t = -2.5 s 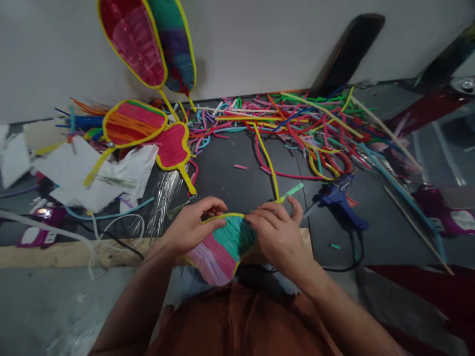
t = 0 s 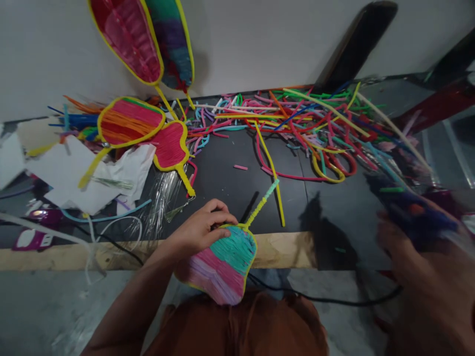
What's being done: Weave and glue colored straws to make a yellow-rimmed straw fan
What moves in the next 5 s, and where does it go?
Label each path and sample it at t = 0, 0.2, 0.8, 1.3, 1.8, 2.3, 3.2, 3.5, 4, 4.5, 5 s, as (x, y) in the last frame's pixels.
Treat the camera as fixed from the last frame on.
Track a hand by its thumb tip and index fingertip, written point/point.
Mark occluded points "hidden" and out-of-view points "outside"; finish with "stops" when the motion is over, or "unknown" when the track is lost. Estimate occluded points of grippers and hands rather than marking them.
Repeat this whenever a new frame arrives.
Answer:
blue hot glue gun: (416, 214) (325, 247) (280, 245) (294, 248) (330, 205) (336, 210) (336, 210) (336, 210) (336, 207) (311, 225) (282, 247)
right hand: (376, 225)/(392, 205) (322, 261)/(311, 236) (283, 257)/(271, 235) (297, 259)/(285, 232) (329, 228)/(321, 211) (252, 237)/(245, 234) (253, 242)/(243, 232) (260, 240)/(245, 232) (334, 216)/(343, 198) unknown

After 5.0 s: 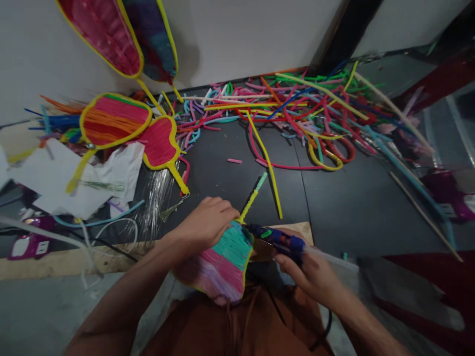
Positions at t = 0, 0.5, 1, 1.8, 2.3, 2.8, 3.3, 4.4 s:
blue hot glue gun: (279, 240) (276, 240) (281, 240) (337, 194) (338, 201) stops
short pink straw piece: (235, 160) (235, 160) (235, 160) (235, 160) (233, 161) (253, 207) hidden hidden
right hand: (279, 254)/(271, 234) (273, 253)/(270, 234) (277, 251)/(273, 232) (343, 201)/(340, 187) (239, 163)/(238, 160) (261, 203)/(255, 208) (254, 225)/(246, 224) (252, 226)/(245, 225)

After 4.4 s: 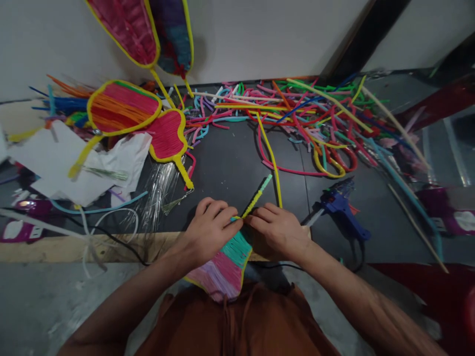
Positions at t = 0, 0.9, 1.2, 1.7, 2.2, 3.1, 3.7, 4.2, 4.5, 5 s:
left hand: (233, 224)/(241, 222) (206, 242)/(210, 229) (206, 242)/(210, 230) (207, 242)/(210, 231) (207, 241)/(212, 231) (231, 237)/(238, 222) (232, 235)/(238, 222) (232, 236)/(237, 221) (233, 237)/(237, 221) (233, 236)/(235, 211)

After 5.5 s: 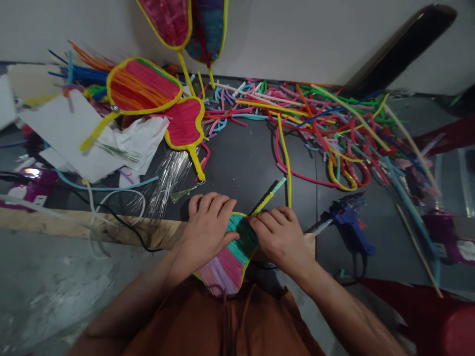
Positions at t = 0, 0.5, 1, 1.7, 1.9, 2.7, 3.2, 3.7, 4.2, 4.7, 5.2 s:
yellow-rimmed teal, pink and lilac straw fan: (226, 254) (223, 255) (223, 255) (221, 250) (218, 248) (216, 252) (223, 243) (224, 251) stops
short pink straw piece: hidden (283, 212) (297, 210) (329, 240) (343, 259) (355, 272) (353, 268) (413, 244) (304, 209) (240, 206) hidden
left hand: (237, 230)/(235, 204) (203, 216)/(203, 208) (146, 232)/(146, 249) (259, 211)/(260, 189) (259, 206)/(267, 187) (247, 198)/(246, 176) (245, 189)/(242, 171) (218, 189)/(218, 178) (225, 224)/(227, 201) (227, 224)/(230, 203) (226, 222)/(231, 206)
right hand: (254, 226)/(249, 222) (289, 216)/(283, 212) (302, 214)/(295, 210) (330, 254)/(326, 238) (345, 271)/(340, 255) (357, 287)/(350, 269) (355, 285)/(347, 264) (423, 255)/(406, 238) (318, 221)/(305, 209) (248, 209)/(238, 206) (244, 212)/(236, 209)

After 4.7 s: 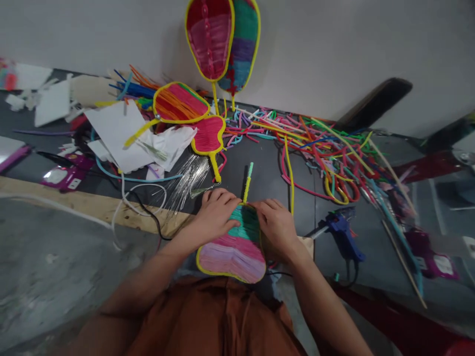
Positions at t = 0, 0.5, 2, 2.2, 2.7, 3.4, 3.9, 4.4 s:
short pink straw piece: (250, 206) hidden hidden hidden hidden hidden (286, 208) hidden
left hand: (237, 220)/(241, 203) (237, 219)/(243, 205) (237, 219)/(244, 188) (239, 219)/(245, 188) (238, 220)/(247, 189) (237, 219)/(246, 190) (236, 217)/(241, 191) (191, 243)/(185, 218)
right hand: (257, 209)/(249, 206) (253, 212)/(246, 209) (250, 211)/(246, 208) (254, 210)/(248, 209) (268, 206)/(258, 206) (250, 210)/(246, 207) (295, 211)/(287, 210) (403, 253)/(397, 245)

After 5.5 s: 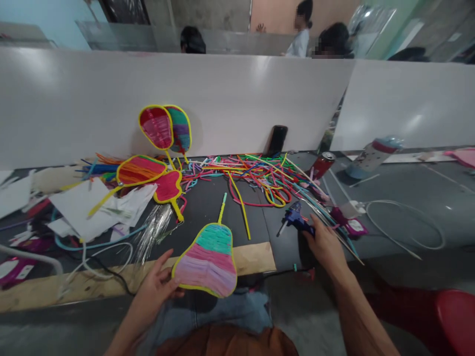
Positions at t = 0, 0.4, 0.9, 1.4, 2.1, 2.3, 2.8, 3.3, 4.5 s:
yellow-rimmed teal, pink and lilac straw fan: (208, 261) (197, 246) (203, 242) (203, 242) (202, 243) stops
long straight yellow straw: hidden hidden (241, 169) (238, 159) (260, 174) (249, 196) (223, 251) (204, 269) (260, 218)
left hand: (184, 273)/(172, 250) (176, 260)/(165, 240) (175, 249)/(170, 238) (169, 251)/(166, 244) (175, 247)/(165, 256) (183, 243)/(185, 252) (202, 255)/(206, 250) (199, 271)/(206, 271) (172, 268)/(169, 248)
right hand: (306, 229)/(308, 214) (306, 202)/(305, 201) (247, 171)/(249, 166) (234, 159)/(236, 156) (253, 174)/(259, 177) (246, 196)/(251, 197) (223, 245)/(226, 247) (203, 271)/(205, 275) (257, 223)/(257, 217)

